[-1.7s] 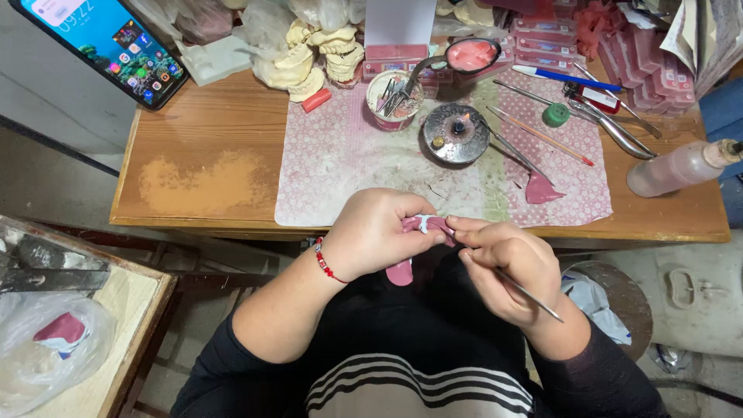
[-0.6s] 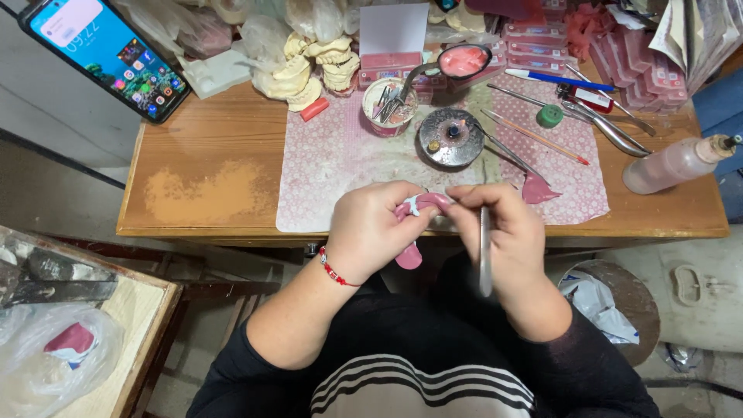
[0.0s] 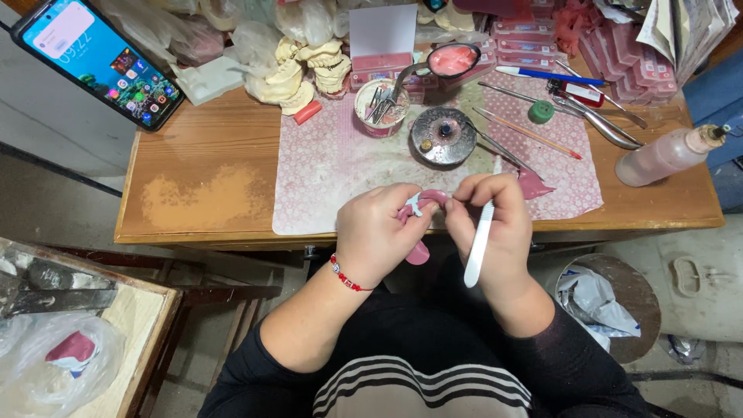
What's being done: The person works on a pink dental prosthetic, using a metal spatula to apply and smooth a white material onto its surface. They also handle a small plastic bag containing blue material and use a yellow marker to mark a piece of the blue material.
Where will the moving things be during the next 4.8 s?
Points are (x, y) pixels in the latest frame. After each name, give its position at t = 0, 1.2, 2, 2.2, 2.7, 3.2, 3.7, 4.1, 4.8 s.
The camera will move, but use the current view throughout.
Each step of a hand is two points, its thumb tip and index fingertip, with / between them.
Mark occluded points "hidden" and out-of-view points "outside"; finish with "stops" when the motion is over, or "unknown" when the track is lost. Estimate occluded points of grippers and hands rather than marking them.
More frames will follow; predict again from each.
pink and pale blue dental prosthetic: (420, 216) (399, 249) (399, 264) (400, 262) (411, 253) (429, 235) (432, 222) (433, 234) (448, 215)
metal spatula: (479, 236) (564, 249) (507, 278) (507, 273) (541, 273) (513, 258) (496, 265) (510, 255) (514, 250)
left hand: (429, 205)/(420, 198) (426, 259)/(425, 238) (424, 284)/(428, 258) (427, 281)/(429, 256) (435, 265)/(431, 242) (440, 266)/(433, 198) (456, 218)/(447, 196) (452, 235)/(448, 214) (447, 231)/(448, 202)
right hand: (448, 201)/(476, 207) (516, 224)/(488, 203) (440, 279)/(460, 278) (442, 274)/(459, 273) (496, 253)/(514, 256) (449, 244)/(481, 237) (443, 246)/(482, 246) (451, 239)/(485, 231) (458, 224)/(493, 225)

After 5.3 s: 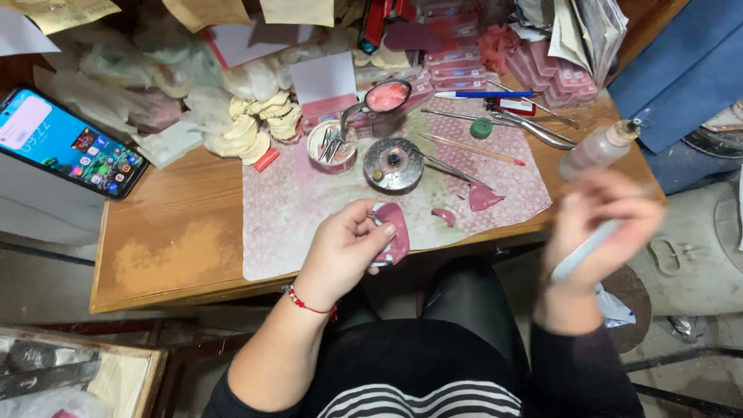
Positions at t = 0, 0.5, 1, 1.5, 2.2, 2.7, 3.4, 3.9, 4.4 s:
pink and pale blue dental prosthetic: (390, 235) (390, 227) (381, 227) (379, 234) (374, 222) (384, 238) (387, 243) (389, 246) (387, 250)
metal spatula: (590, 245) (540, 233) (463, 274) (462, 277) (517, 266) (610, 187) (455, 259) (441, 273) (438, 273)
translucent squeeze bottle torch: (598, 151) (514, 200) (424, 246) (421, 248) (478, 233) (585, 157) (556, 165) stops
left hand: (394, 229)/(395, 218) (388, 229)/(391, 205) (388, 256)/(373, 193) (364, 217)/(369, 195) (365, 220)/(374, 203) (384, 235)/(389, 219) (386, 233)/(393, 219) (384, 237)/(392, 223) (386, 242)/(393, 228)
right hand: (570, 192)/(607, 210) (495, 223)/(539, 212) (422, 268)/(459, 261) (420, 266)/(456, 263) (476, 252)/(509, 246) (573, 165)/(617, 167) (420, 253)/(419, 233) (400, 257)/(414, 263) (398, 255)/(414, 264)

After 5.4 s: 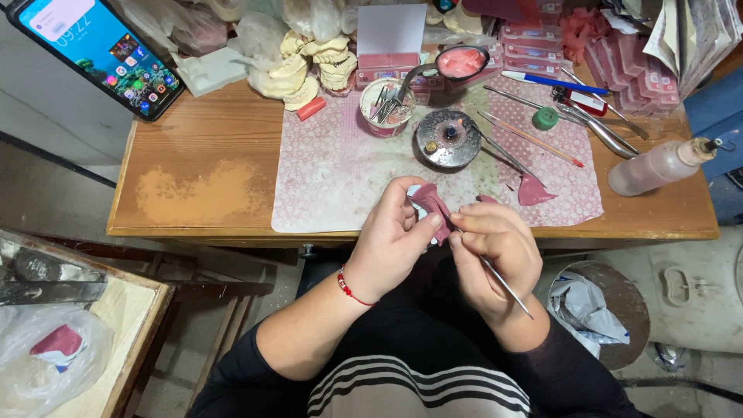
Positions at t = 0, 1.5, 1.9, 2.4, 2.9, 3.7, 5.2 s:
pink and pale blue dental prosthetic: (428, 210) (411, 201) (403, 196) (397, 195) (396, 198) (415, 207) (413, 219)
metal spatula: (489, 267) (474, 259) (471, 262) (470, 266) (467, 274) (479, 248) (481, 231)
left hand: (436, 218)/(430, 188) (417, 201)/(397, 179) (407, 195)/(388, 178) (403, 191)/(395, 180) (402, 181)/(420, 206) (412, 204)/(411, 190) (414, 215)/(415, 197)
right hand: (451, 232)/(463, 245) (443, 231)/(455, 242) (443, 230)/(451, 244) (442, 236)/(452, 247) (439, 244)/(447, 255) (430, 216)/(462, 225) (430, 226)/(463, 205)

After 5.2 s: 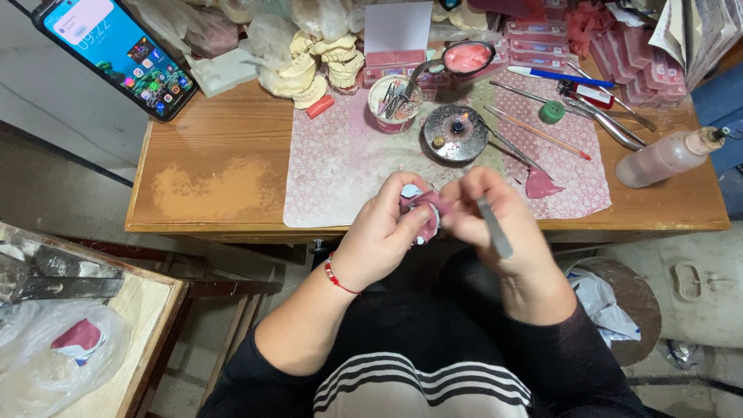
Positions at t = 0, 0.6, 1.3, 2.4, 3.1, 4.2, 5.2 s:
pink and pale blue dental prosthetic: (423, 212) (421, 234) (417, 233) (458, 218) (467, 222) (480, 199) (454, 160)
metal spatula: (491, 223) (485, 227) (731, 307) (526, 238) (533, 229) (623, 239) (528, 261)
translucent squeeze bottle torch: (666, 158) (666, 158) (666, 158) (666, 158) (666, 158) (666, 158) (500, 223)
left hand: (423, 208)/(425, 190) (427, 219)/(432, 221) (428, 228)/(425, 218) (452, 227)/(461, 185) (476, 253)/(475, 242) (486, 211)/(497, 178) (457, 141)/(465, 137)
right hand: (440, 219)/(472, 197) (437, 221)/(478, 212) (689, 270)/(725, 279) (476, 212)/(519, 213) (476, 214)/(506, 208) (570, 181)/(603, 193) (475, 246)/(532, 249)

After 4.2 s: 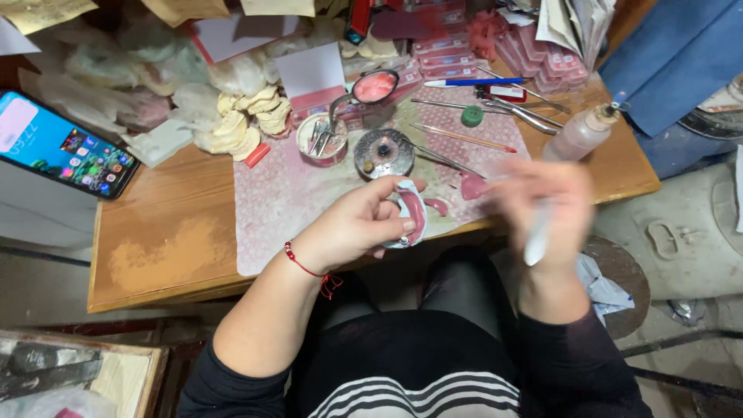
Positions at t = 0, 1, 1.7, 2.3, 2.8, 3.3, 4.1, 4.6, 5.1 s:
pink and pale blue dental prosthetic: (407, 215) (369, 187) (375, 198) (379, 202) (375, 208) (378, 212) (379, 219) (387, 223) (384, 216)
metal spatula: (540, 226) (459, 266) (592, 178) (430, 278) (481, 226) (466, 251) (462, 262) (461, 267) (468, 257)
translucent squeeze bottle torch: (579, 135) (422, 236) (579, 144) (564, 146) stops
left hand: (413, 225)/(420, 192) (365, 170)/(377, 163) (386, 203)/(379, 183) (387, 207)/(383, 179) (385, 211)/(383, 181) (386, 217)/(385, 186) (388, 227)/(392, 199) (389, 233)/(397, 204) (385, 229)/(392, 196)
right hand: (483, 182)/(513, 187) (410, 261)/(459, 253) (562, 153)/(605, 163) (388, 292)/(415, 269) (453, 224)/(434, 217) (411, 252)/(431, 246) (403, 262)/(422, 263) (399, 266)/(414, 270) (409, 266)/(421, 264)

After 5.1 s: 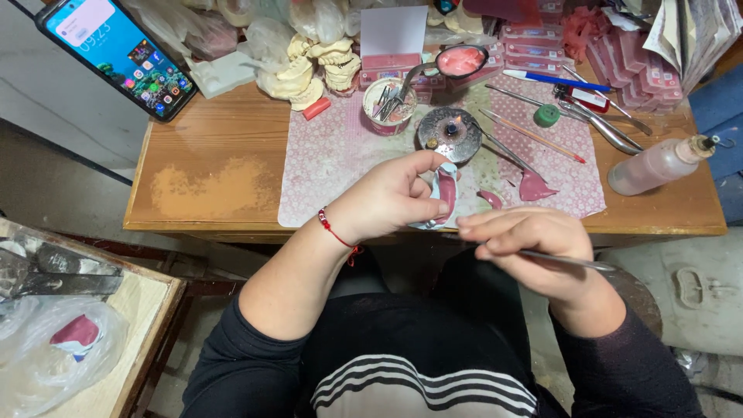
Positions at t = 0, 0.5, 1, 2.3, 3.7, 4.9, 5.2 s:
pink and pale blue dental prosthetic: (442, 196) (457, 210) (449, 194) (438, 174) (431, 188) (432, 194) (424, 191)
metal spatula: (541, 255) (517, 224) (527, 221) (517, 242) (515, 244) (493, 243) (491, 256)
translucent squeeze bottle torch: (657, 165) (657, 165) (657, 165) (484, 210) (654, 166) stops
left hand: (441, 209)/(456, 178) (453, 236)/(457, 188) (468, 218)/(445, 165) (441, 190)/(440, 130) (448, 191)/(432, 166) (442, 195)/(429, 172) (444, 195)/(420, 175)
right hand: (471, 251)/(486, 252) (462, 213)/(489, 205) (477, 197)/(516, 206) (470, 228)/(513, 232) (477, 221)/(486, 208) (457, 212)/(466, 227) (456, 222)/(466, 232)

